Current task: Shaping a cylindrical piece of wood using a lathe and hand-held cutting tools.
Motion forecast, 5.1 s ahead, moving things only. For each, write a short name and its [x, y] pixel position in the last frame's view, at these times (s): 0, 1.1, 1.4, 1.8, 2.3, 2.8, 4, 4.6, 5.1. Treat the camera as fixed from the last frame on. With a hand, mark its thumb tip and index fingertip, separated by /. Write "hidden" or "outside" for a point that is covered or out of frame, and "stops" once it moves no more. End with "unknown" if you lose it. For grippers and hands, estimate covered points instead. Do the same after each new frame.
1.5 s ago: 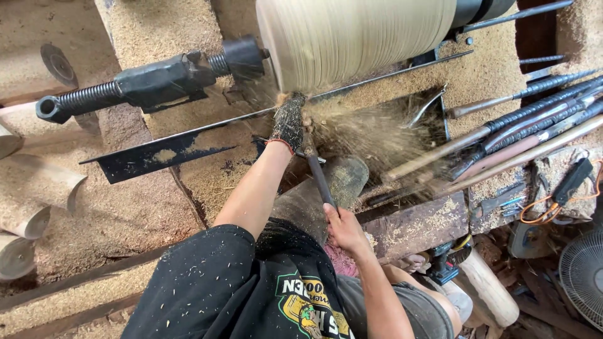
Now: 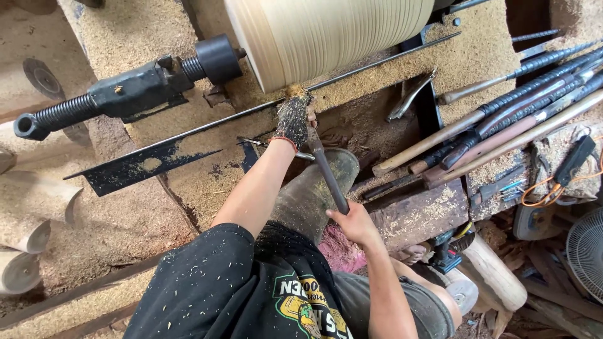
dark-handled turning chisel: [319, 155] [325, 153] [325, 152] [320, 159] [319, 156] [335, 158] [340, 147] stops
left hand: [308, 96]/[317, 96] [313, 92]/[318, 94] [313, 91]/[322, 93] [303, 100]/[313, 101] [305, 94]/[312, 98] [327, 96]/[327, 96] [329, 88]/[336, 92] [327, 88]/[335, 92] [323, 88]/[332, 91]
right hand: [328, 212]/[338, 216] [334, 209]/[344, 215] [335, 209]/[346, 215] [330, 215]/[342, 221] [329, 212]/[338, 217] [343, 213]/[352, 218] [350, 204]/[359, 210] stops

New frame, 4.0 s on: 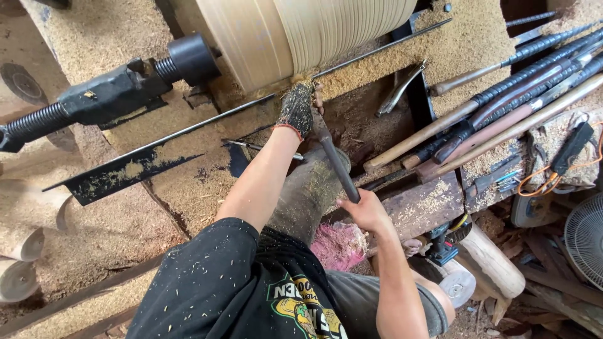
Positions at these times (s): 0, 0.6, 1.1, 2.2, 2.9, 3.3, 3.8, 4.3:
dark-handled turning chisel: [327, 144] [328, 143] [326, 143] [331, 151] [336, 140] [325, 154] [343, 142] [342, 139]
left hand: [313, 83]/[321, 87] [312, 82]/[320, 86] [308, 83]/[317, 86] [320, 89]/[319, 93] [318, 80]/[327, 84] [305, 96]/[311, 98] [331, 84]/[339, 86] [324, 80]/[332, 82]
right hand: [339, 202]/[349, 207] [340, 203]/[352, 210] [338, 202]/[350, 209] [343, 209]/[352, 210] [349, 197]/[360, 203] [338, 214]/[349, 217] [354, 199]/[367, 207] [353, 194]/[364, 200]

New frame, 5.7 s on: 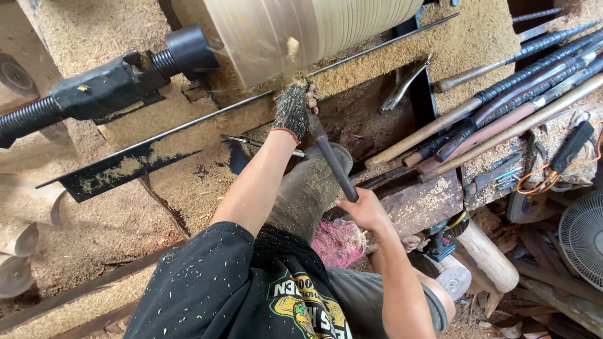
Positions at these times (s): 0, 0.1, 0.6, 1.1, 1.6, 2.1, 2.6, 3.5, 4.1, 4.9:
dark-handled turning chisel: [323, 145] [323, 146] [312, 150] [299, 152] [288, 153] [351, 136] [350, 132] [356, 129] [367, 123] [372, 121]
left hand: [306, 83]/[313, 87] [306, 82]/[313, 86] [295, 85]/[302, 90] [282, 90]/[289, 95] [260, 85]/[272, 98] [335, 80]/[342, 82] [333, 73]/[340, 77] [340, 67]/[343, 73] [349, 61]/[353, 68] [352, 61]/[357, 69]
right hand: [337, 203]/[348, 208] [335, 203]/[344, 209] [324, 207]/[335, 213] [311, 212]/[322, 218] [301, 212]/[315, 219] [361, 189]/[371, 199] [364, 185]/[374, 193] [367, 181]/[379, 191] [380, 178]/[392, 186] [386, 177]/[400, 187]

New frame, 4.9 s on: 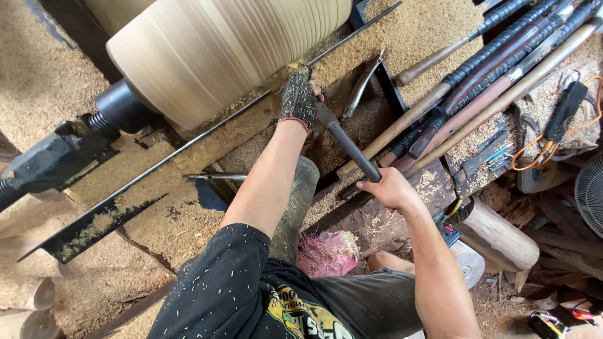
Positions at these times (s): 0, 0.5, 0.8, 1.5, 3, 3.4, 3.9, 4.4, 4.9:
dark-handled turning chisel: [336, 129] [340, 124] [339, 123] [341, 120] [353, 111] [355, 109] [358, 106] [359, 107] [363, 104]
left hand: [306, 68]/[313, 74] [311, 65]/[316, 71] [310, 66]/[316, 70] [309, 63]/[318, 67] [327, 53]/[333, 54] [325, 50]/[332, 54] [324, 49]/[333, 53] [328, 50]/[336, 53] [330, 45]/[338, 50]
right hand: [359, 187]/[377, 194] [365, 181]/[379, 186] [365, 179]/[378, 183] [367, 175]/[379, 177] [378, 158]/[388, 162] [382, 157]/[389, 159] [386, 157]/[391, 158] [384, 153]/[391, 154] [390, 149]/[398, 151]

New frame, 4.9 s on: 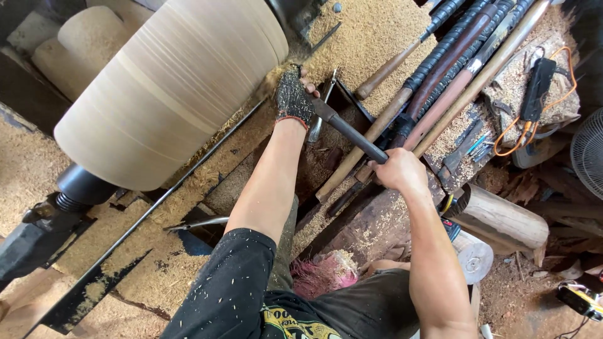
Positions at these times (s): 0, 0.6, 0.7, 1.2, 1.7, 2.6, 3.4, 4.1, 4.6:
dark-handled turning chisel: [337, 121] [342, 119] [342, 118] [343, 119] [347, 113] [328, 134] [316, 147] [304, 161] [296, 173]
left hand: [295, 68]/[303, 72] [301, 63]/[309, 69] [302, 63]/[308, 69] [304, 66]/[313, 70] [306, 64]/[312, 67] [289, 82]/[298, 85] [278, 95]/[287, 97] [266, 108]/[274, 110] [255, 117]/[266, 119]
right hand: [371, 165]/[381, 164] [377, 163]/[384, 163] [376, 161]/[385, 162] [376, 160]/[383, 158] [381, 157]/[389, 157] [360, 178]/[368, 177] [347, 194]/[356, 191] [336, 213]/[344, 207] [327, 222]/[336, 218]

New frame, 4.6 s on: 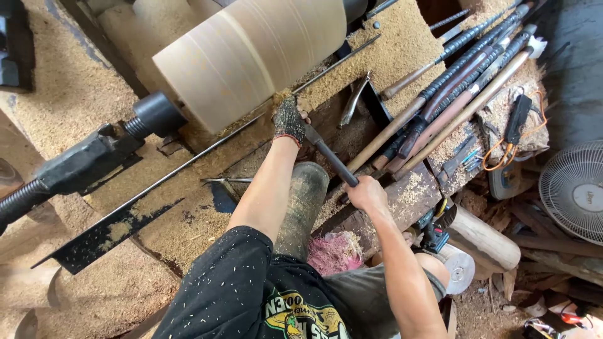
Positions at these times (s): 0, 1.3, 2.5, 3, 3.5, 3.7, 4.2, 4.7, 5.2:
dark-handled turning chisel: [320, 145] [304, 159] [262, 199] [265, 206] stops
left hand: [290, 96]/[299, 99] [276, 109]/[284, 111] [216, 158]/[221, 154] [241, 158]/[247, 158] [239, 148]/[242, 158] [239, 150]/[240, 158] [240, 151]/[244, 154] [249, 154]/[248, 159] [242, 155]/[251, 155]
right hand: [346, 187]/[353, 188] [328, 203]/[337, 206] [296, 241]/[310, 232] [293, 247]/[302, 255] [292, 248]/[302, 257] [290, 248]/[301, 255] [290, 247]/[302, 255] [286, 251]/[296, 259] [286, 250]/[297, 259]

